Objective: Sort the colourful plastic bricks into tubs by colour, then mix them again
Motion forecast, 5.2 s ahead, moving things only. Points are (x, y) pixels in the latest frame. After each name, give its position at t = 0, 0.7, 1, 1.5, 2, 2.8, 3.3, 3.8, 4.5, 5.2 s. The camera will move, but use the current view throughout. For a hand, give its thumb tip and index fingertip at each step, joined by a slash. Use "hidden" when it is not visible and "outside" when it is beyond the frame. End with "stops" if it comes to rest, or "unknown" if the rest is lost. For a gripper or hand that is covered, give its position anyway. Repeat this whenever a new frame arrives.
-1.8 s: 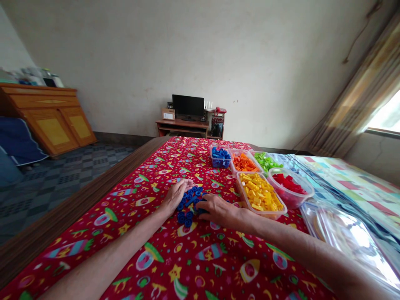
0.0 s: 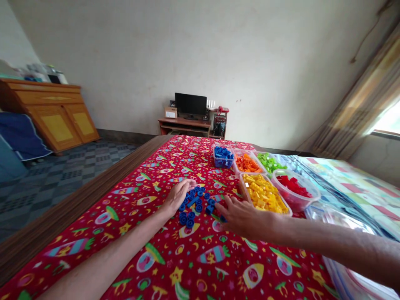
handful of round blue bricks: (223, 217) (222, 207) (220, 203) (216, 194) (222, 154) hidden hidden hidden hidden hidden
small bunch of blue bricks: (210, 206) (210, 206) (210, 206) (210, 206) (210, 206) (210, 206) (204, 205) (211, 200) (218, 192) (227, 149)
right hand: (220, 226)/(216, 211) (228, 215)/(220, 210) (226, 215)/(214, 206) (214, 200)/(215, 200) (220, 158)/(219, 156) unknown

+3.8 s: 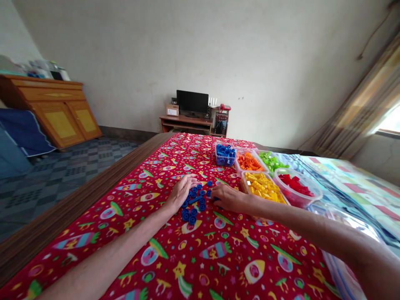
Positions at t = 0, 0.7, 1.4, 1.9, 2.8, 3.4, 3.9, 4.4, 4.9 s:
small bunch of blue bricks: (213, 197) (220, 190) (229, 147) hidden hidden hidden hidden hidden hidden
flat blue bricks: hidden (194, 201) (194, 201) (194, 201) (194, 201) (194, 201) (198, 206) (206, 187) (229, 138)
right hand: (215, 204)/(211, 201) (218, 194)/(216, 198) (232, 147)/(230, 151) (231, 148)/(226, 150) (204, 203)/(202, 198) (194, 209)/(194, 198) (200, 210)/(200, 205) (210, 190)/(210, 189) (230, 140)/(231, 144)

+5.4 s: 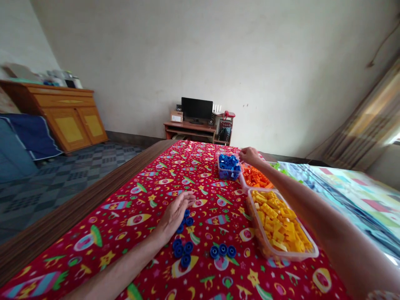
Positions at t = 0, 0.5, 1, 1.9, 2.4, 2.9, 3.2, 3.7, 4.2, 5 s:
three round blue bricks: (223, 251) (223, 251) hidden hidden (205, 222) (206, 222) (209, 215) (209, 223) (209, 223) (215, 213)
few small blue bricks: (187, 220) (187, 220) (187, 220) (191, 219) (192, 218) (185, 209) (192, 211) (193, 209) (203, 215) (212, 210)
cluster of round blue bricks: (183, 252) (183, 252) (183, 252) (183, 252) (183, 252) (183, 252) (183, 252) (183, 252) (183, 252) (195, 246)
left hand: (190, 198)/(193, 196) (192, 200)/(195, 199) (194, 203)/(197, 201) (196, 261)/(198, 224) (198, 223)/(200, 216) (193, 213)/(192, 211) (199, 212)/(196, 208) (202, 208)/(201, 212) (201, 207)/(208, 192) (192, 238)/(204, 232)
right hand: (242, 155)/(238, 159) (223, 186)/(224, 192) (201, 254)/(210, 240) (208, 210)/(208, 213) (209, 209)/(207, 213) (204, 224)/(200, 224) (207, 210)/(207, 209) (205, 204)/(202, 211) (204, 202)/(204, 208) (212, 201)/(217, 207)

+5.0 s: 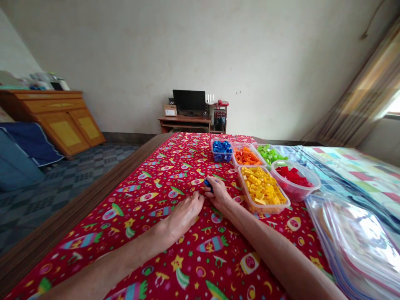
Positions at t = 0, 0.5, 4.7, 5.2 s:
three round blue bricks: (208, 184) (200, 202) hidden hidden
few small blue bricks: (207, 183) (200, 202) hidden hidden
left hand: (192, 206)/(202, 202) (202, 186)/(208, 187) (192, 190)/(199, 187) (192, 189)/(199, 187)
right hand: (205, 176)/(210, 181) (194, 180)/(195, 191) (221, 143)/(216, 143) (225, 138)/(225, 142)

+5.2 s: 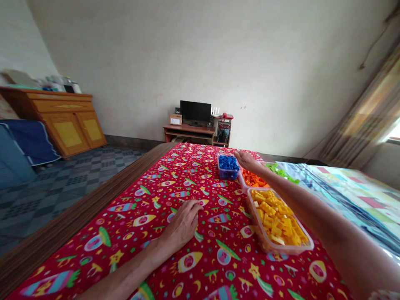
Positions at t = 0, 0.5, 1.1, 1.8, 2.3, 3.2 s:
clear plastic lid: hidden outside outside outside outside (236, 147)
left hand: (196, 214)/(204, 211) (197, 213)/(203, 211) (241, 220)/(247, 223) (300, 287)/outside (275, 213)/(277, 217) (224, 149)/(226, 149)
right hand: (234, 156)/(233, 159) (346, 195)/(356, 207) outside outside (397, 208)/(384, 203) (251, 144)/(247, 143)

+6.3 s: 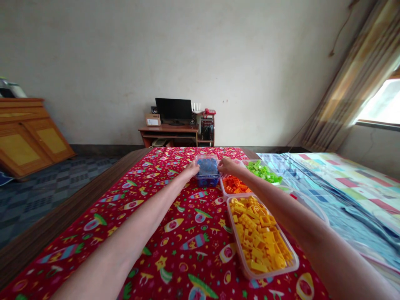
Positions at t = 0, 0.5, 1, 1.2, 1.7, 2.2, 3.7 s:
clear plastic lid: (208, 164) (208, 165) (202, 162) (185, 155) (183, 150) (185, 151) (192, 152)
right hand: (220, 170)/(218, 174) (221, 166)/(218, 167) (221, 161)/(219, 163) (210, 168)/(208, 165) (209, 173)/(208, 171) (209, 171)/(204, 166) (216, 175)/(218, 181)

